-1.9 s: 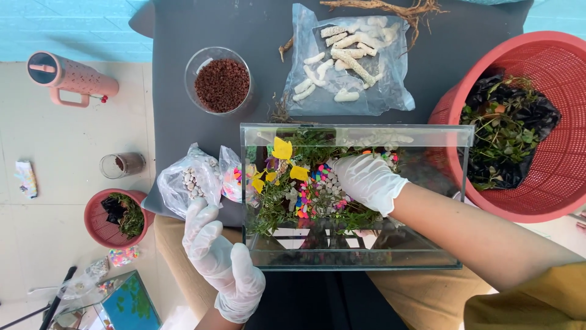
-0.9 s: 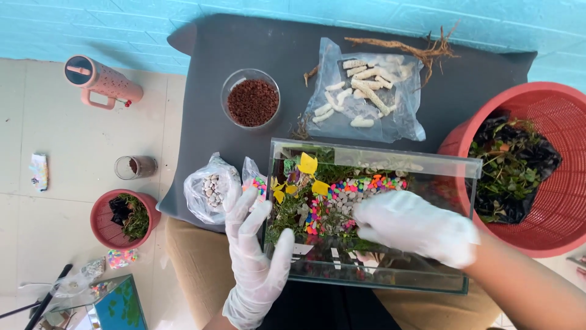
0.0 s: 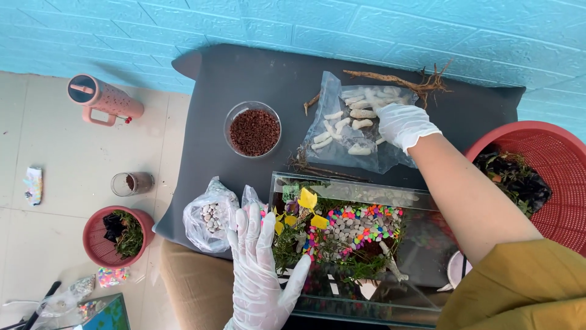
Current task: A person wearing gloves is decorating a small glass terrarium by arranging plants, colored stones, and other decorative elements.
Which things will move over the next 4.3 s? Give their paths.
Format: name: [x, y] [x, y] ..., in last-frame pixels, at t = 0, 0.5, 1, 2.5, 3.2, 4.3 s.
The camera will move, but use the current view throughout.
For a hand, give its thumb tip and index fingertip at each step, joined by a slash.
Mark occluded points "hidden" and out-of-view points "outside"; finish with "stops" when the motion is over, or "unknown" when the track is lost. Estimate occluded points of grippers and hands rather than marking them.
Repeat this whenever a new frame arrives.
brown branching driftwood root: [407, 83] [397, 81] [391, 74] [352, 252] [337, 285] [309, 272]
left hand: [306, 258]/[269, 215] [305, 256]/[267, 212] [289, 250]/[261, 214] [316, 220]/[312, 212] [286, 269]/[293, 257] [298, 251]/[291, 238]
right hand: [390, 127]/[371, 127] [411, 86]/[407, 68] [410, 83]/[404, 56] [390, 255]/[387, 239] [367, 230]/[363, 223] [320, 240]/[315, 227]

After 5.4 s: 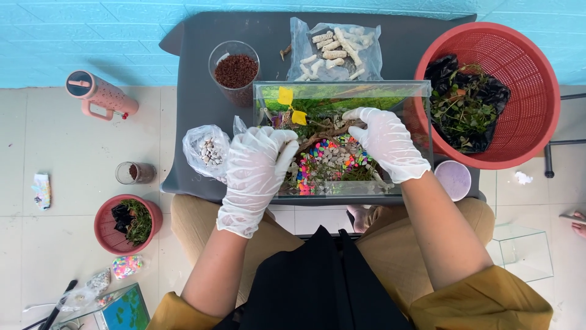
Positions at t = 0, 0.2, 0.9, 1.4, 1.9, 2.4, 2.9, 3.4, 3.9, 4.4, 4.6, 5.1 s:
brown branching driftwood root: [326, 134] [328, 132] [380, 118] [413, 121] [398, 116] [386, 115] [388, 119] [388, 122] [379, 129] [365, 140] [360, 137] [348, 143]
left hand: [295, 142]/[294, 140] [297, 143]/[298, 137] [288, 139]/[289, 122] [287, 139]/[288, 126] [287, 138]/[289, 125] [293, 140]/[293, 126] [302, 144]/[302, 132] [305, 147]/[303, 133] [306, 148]/[305, 134] [306, 148]/[302, 139] stops
right hand: [352, 131]/[348, 116] [349, 130]/[347, 118] [414, 116]/[409, 108] [433, 120]/[439, 122] [412, 110]/[422, 112] [401, 114]/[411, 113] [400, 126]/[406, 130] [397, 129]/[404, 132] [379, 141]/[390, 145] [365, 153]/[377, 151] [356, 143]/[371, 141] [342, 153]/[353, 141]

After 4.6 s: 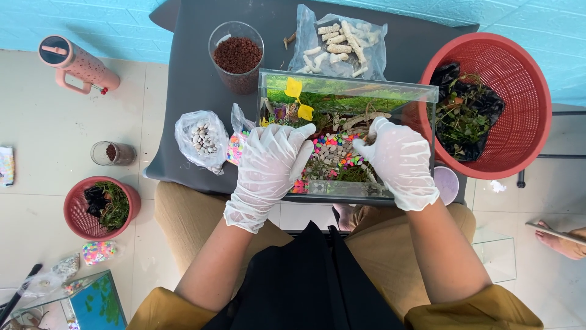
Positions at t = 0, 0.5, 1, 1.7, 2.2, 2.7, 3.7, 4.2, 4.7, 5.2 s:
brown branching driftwood root: [364, 138] [352, 143] [352, 148] [357, 147] [369, 149] [355, 138] [371, 127] [370, 127] [369, 130] [370, 135]
left hand: [314, 143]/[310, 133] [313, 144]/[310, 136] [313, 145]/[311, 136] [311, 145]/[312, 134] [312, 144]/[312, 133] [343, 156]/[344, 141] [351, 149]/[349, 141] [356, 146]/[348, 141] [366, 137]/[340, 148] [373, 148]/[356, 146]
right hand: [360, 143]/[375, 143] [346, 152]/[357, 141] [352, 157]/[352, 143] [363, 153]/[362, 144] [376, 162]/[378, 154] [360, 145]/[363, 141] [430, 102]/[421, 88] [419, 104]/[411, 91] [387, 136]/[382, 127] [372, 145]/[376, 129]

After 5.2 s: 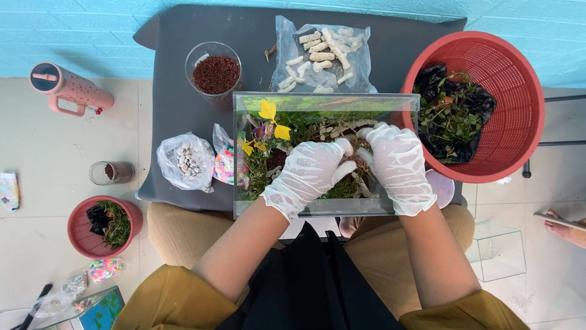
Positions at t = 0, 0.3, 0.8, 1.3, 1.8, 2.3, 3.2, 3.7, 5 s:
brown branching driftwood root: [355, 147] [355, 146] [354, 147] [354, 144] [355, 136] [355, 132] [344, 126] stops
left hand: [357, 163]/[340, 162] [350, 170]/[344, 150] [350, 168]/[337, 163] [349, 163]/[338, 164] [344, 149]/[332, 146] [353, 150]/[333, 147] [335, 171]/[310, 156] [330, 165]/[316, 152] [327, 162]/[316, 151]
right hand: [360, 155]/[363, 138] [363, 152]/[365, 137] [363, 153]/[366, 138] [367, 138]/[364, 131] [384, 126]/[374, 120] [377, 127]/[375, 119] [363, 133]/[367, 122] [368, 131]/[369, 126] [366, 130]/[368, 128]

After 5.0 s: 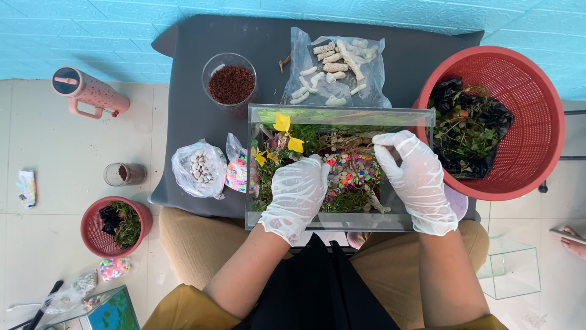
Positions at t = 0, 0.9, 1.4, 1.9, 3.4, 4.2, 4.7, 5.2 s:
brown branching driftwood root: [353, 143] [355, 147] [360, 149] [363, 151] [359, 141] [358, 146] [363, 142] [370, 142]
left hand: [336, 175]/[326, 164] [337, 180]/[337, 164] [335, 182]/[340, 163] [336, 181]/[346, 160] [322, 180]/[342, 143] [318, 179]/[339, 143] [329, 179]/[342, 142] [326, 177]/[344, 142]
right hand: [376, 145]/[378, 143] [382, 146]/[377, 134] [395, 140]/[391, 139] [395, 139]/[392, 136] [390, 187]/[397, 175] [417, 180]/[409, 173] [366, 171]/[352, 161] [375, 155]/[358, 150]

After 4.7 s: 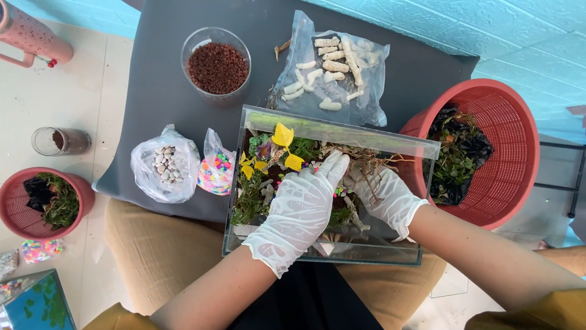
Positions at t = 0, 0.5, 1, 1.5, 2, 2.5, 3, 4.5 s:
right hand: [352, 181]/[338, 167] [365, 166]/[348, 158] [383, 168]/[365, 160] [381, 169]/[362, 162] [376, 162]/[355, 156] [382, 163]/[362, 159] [378, 156]/[358, 157] [353, 178]/[344, 168]

